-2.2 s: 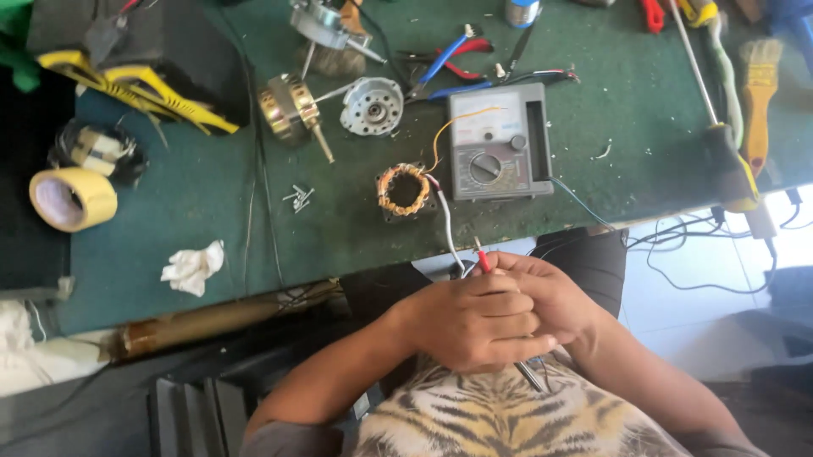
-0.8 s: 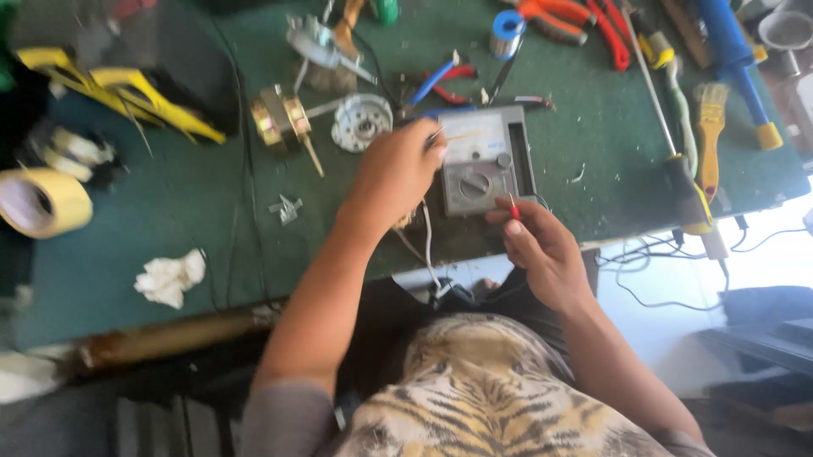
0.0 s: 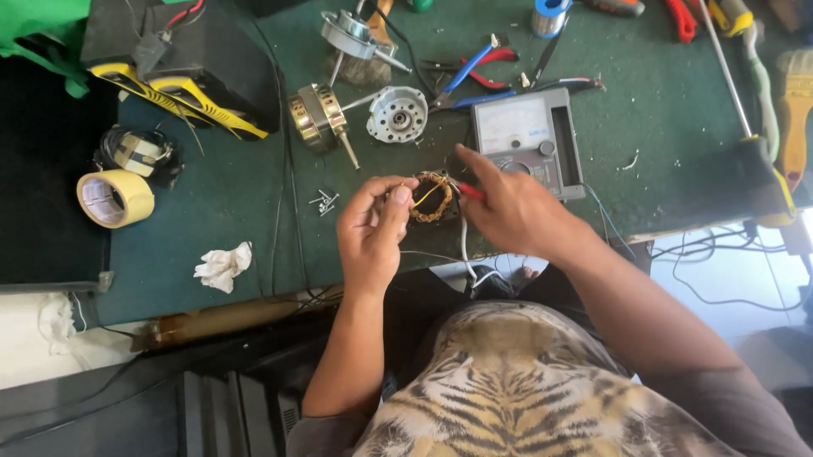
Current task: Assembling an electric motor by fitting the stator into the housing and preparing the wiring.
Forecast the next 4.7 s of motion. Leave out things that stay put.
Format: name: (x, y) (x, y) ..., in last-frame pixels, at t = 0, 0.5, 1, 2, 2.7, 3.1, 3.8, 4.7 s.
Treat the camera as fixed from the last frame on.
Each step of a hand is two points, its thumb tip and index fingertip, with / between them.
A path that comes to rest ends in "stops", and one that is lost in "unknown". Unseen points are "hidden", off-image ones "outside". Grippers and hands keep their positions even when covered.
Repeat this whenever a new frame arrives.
red test probe: (471, 192) (473, 193) (517, 226) (541, 232) hidden hidden hidden (521, 256)
black test probe: hidden hidden hidden (502, 254) (419, 228) hidden hidden (499, 261)
left hand: (403, 195)/(413, 185) (409, 194)/(419, 185) (474, 203)/(483, 200) (492, 244)/(496, 247) (457, 222)/(459, 210) (448, 230)/(464, 209) (461, 236)/(466, 223) (492, 276)/(503, 268)
right hand: (469, 204)/(461, 160) (443, 190)/(440, 178) (482, 226)/(477, 227) (541, 240)/(537, 207) (497, 271)/(484, 267) (480, 262)/(472, 258) (483, 268)/(474, 262) (536, 254)/(529, 244)

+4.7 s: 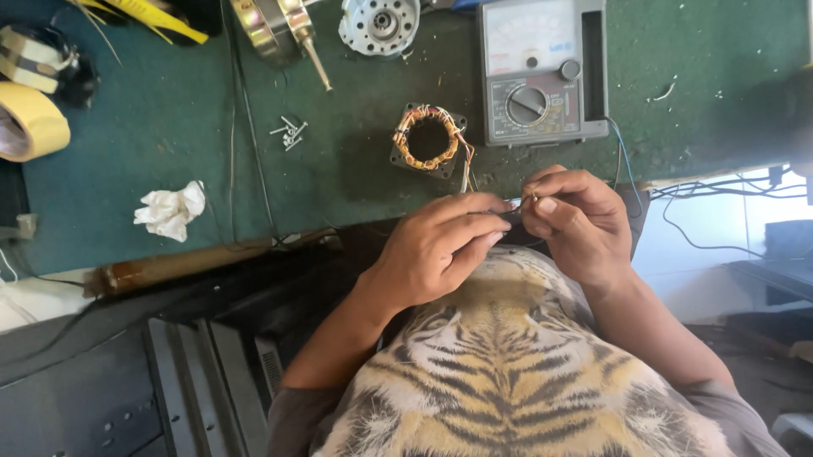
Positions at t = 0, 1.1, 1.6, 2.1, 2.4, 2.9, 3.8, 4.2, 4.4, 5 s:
copper-wound stator with wires: (427, 138) (427, 138) (427, 138) (422, 134) (423, 133) (453, 154) (504, 134) (514, 131) (514, 84) outside
gray analog multimeter: (544, 70) (544, 70) (544, 70) (537, 66) (598, 26) (608, 28) stops
red test probe: (525, 203) (525, 245) (559, 251) hidden hidden hidden hidden hidden hidden hidden
left hand: (496, 232)/(509, 222) (479, 268)/(488, 259) (424, 187)/(376, 133) (453, 181)/(385, 101) (453, 179)/(377, 93) (476, 193)/(420, 105) outside outside outside outside
right hand: (543, 201)/(536, 189) (497, 284)/(500, 212) (562, 283)/(541, 236) (547, 143)/(585, 104) (603, 114)/(650, 72) (465, 219)/(501, 120) (480, 183)/(522, 96) (487, 173)/(529, 89) (533, 67)/(525, 41) outside

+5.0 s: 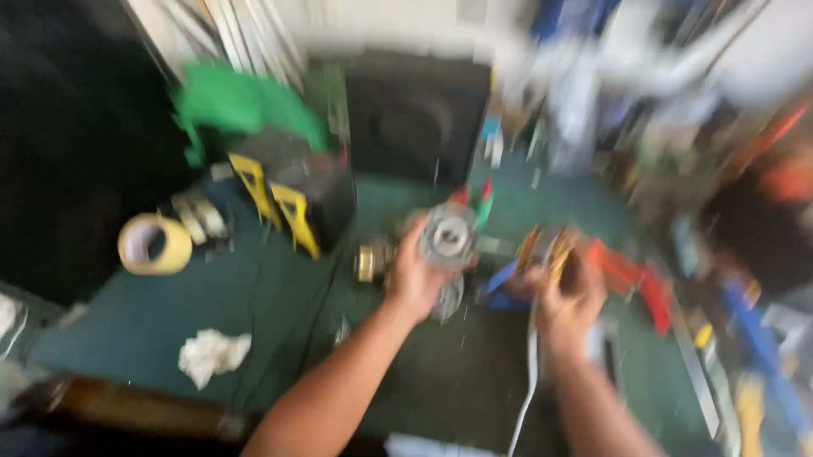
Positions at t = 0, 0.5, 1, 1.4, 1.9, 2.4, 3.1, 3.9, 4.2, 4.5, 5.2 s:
copper-wound stator with wires: (546, 258) (517, 285) (494, 268) (495, 263) (487, 272) (470, 261) (497, 268) (507, 262) (506, 261) (500, 263) (508, 259)
silver motor housing with rotor shaft: (448, 236) (464, 254) (472, 255) (473, 256) (477, 262) (466, 262) (469, 261) (476, 253) (474, 250) (473, 248) (490, 248)
left hand: (424, 219)/(448, 218) (465, 258)/(449, 237) (446, 254)/(459, 238) (453, 255)/(463, 243) (457, 250)/(471, 250) (443, 244)/(452, 248) (457, 257)/(471, 245) (467, 264)/(471, 232) (469, 261)/(422, 208) (461, 264)/(412, 206) (470, 265)/(441, 254)
right hand: (524, 272)/(565, 241) (496, 306)/(552, 265) (473, 286)/(519, 245) (477, 286)/(517, 239) (474, 305)/(513, 241) (501, 290)/(520, 244) (475, 296)/(509, 241) (484, 291)/(516, 240) (486, 290)/(518, 241) (482, 295)/(512, 251) (487, 283)/(508, 238)

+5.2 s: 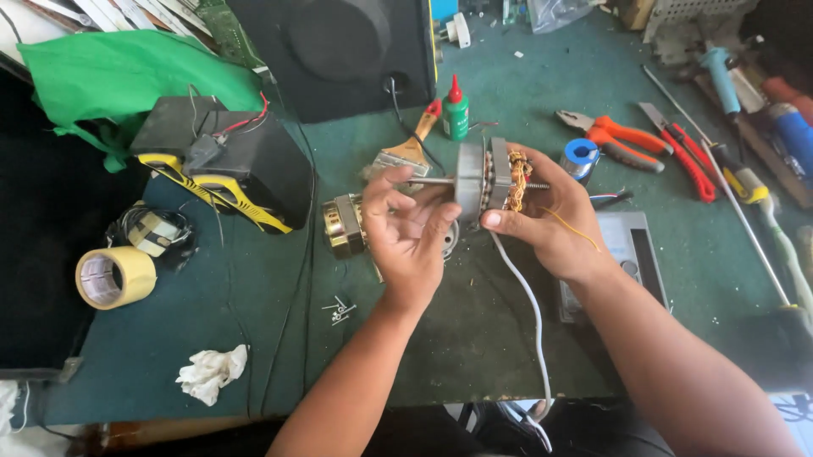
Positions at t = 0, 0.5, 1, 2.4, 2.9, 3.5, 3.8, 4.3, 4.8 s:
copper-wound stator with wires: (503, 179) (498, 180) (473, 208) (476, 210) (476, 208) (464, 226) stops
silver motor housing with rotor shaft: (469, 183) (471, 181) (445, 200) (451, 202) (445, 200) (444, 208) (442, 214) stops
left hand: (452, 208)/(409, 205) (448, 203)/(409, 214) (436, 192)/(445, 164) (435, 195)/(472, 184) (425, 208)/(447, 201) (427, 181)/(467, 188) (426, 180)/(469, 183) (426, 179)/(478, 184) (429, 187)/(471, 193)
right hand: (482, 220)/(498, 149) (473, 232)/(506, 150) (457, 249)/(495, 158) (454, 258)/(490, 174) (460, 251)/(490, 176) (471, 229)/(464, 205) (477, 247)/(477, 189) (471, 245)/(472, 200) (469, 251)/(467, 208)

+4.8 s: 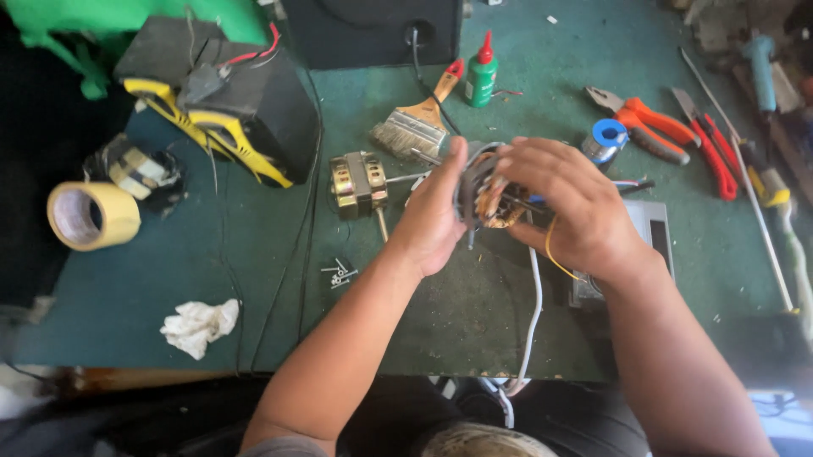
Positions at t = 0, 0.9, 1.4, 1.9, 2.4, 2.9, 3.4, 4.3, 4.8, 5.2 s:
copper-wound stator with wires: (493, 190) (489, 192) (493, 191) (491, 194) (494, 198) (488, 172) (326, 118) (387, 126) (413, 129) (452, 143)
silver motor housing with rotor shaft: (467, 182) (466, 183) (463, 186) (470, 188) (471, 185) (477, 182) (335, 135) (392, 140) (412, 132) (421, 140)
perforated silver motor end cover: (418, 200) (418, 200) (418, 200) (418, 200) (418, 200) (418, 200) (418, 200) (494, 231) (491, 241) (525, 175)
left hand: (460, 143)/(499, 156) (455, 147)/(506, 166) (460, 151)/(505, 168) (463, 151)/(508, 173) (454, 143)/(506, 168) (444, 140)/(485, 148) (273, 133)/(366, 104) (341, 128)/(419, 111) (380, 125)/(414, 106) (438, 143)/(416, 123)
right hand: (497, 217)/(504, 169) (491, 224)/(507, 158) (490, 232)/(510, 159) (485, 230)/(501, 163) (484, 232)/(511, 153) (494, 227)/(533, 138) (458, 245)/(463, 198) (508, 202)/(506, 176) (496, 273)/(480, 198) (565, 185)/(527, 134)

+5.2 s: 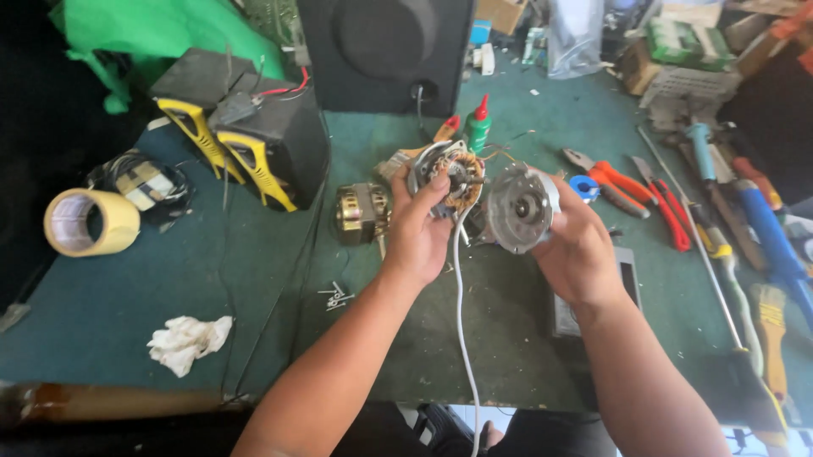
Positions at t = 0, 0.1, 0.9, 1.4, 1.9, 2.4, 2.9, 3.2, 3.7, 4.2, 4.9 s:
copper-wound stator with wires: (455, 179) (459, 179) (466, 187) (480, 195) (486, 205) (487, 203) (431, 171) (444, 179) (495, 212) (502, 214) (434, 176)
silver motor housing with rotor shaft: (428, 174) (432, 174) (440, 188) (454, 195) (457, 203) (459, 200) (405, 167) (412, 174) (472, 208) (474, 204) (424, 180)
perforated silver motor end cover: (521, 207) (526, 201) (510, 197) (518, 205) (522, 207) (524, 204) (514, 227) (499, 253) stops
left hand: (445, 177)/(423, 160) (451, 182)/(424, 163) (495, 210)/(432, 163) (495, 223)/(436, 168) (497, 232)/(446, 173) (497, 233)/(446, 170) (422, 182)/(397, 140) (436, 190)/(415, 146) (458, 203)/(477, 172) (484, 206)/(492, 169) (407, 165)/(432, 158)
right hand: (553, 218)/(520, 176) (560, 207)/(520, 175) (532, 206)/(524, 164) (553, 196)/(517, 172) (556, 194)/(511, 174) (560, 196)/(522, 170) (499, 244)/(512, 190) (485, 252)/(500, 201) (485, 251)/(510, 181) (498, 242)/(522, 188) (501, 291)/(518, 267)

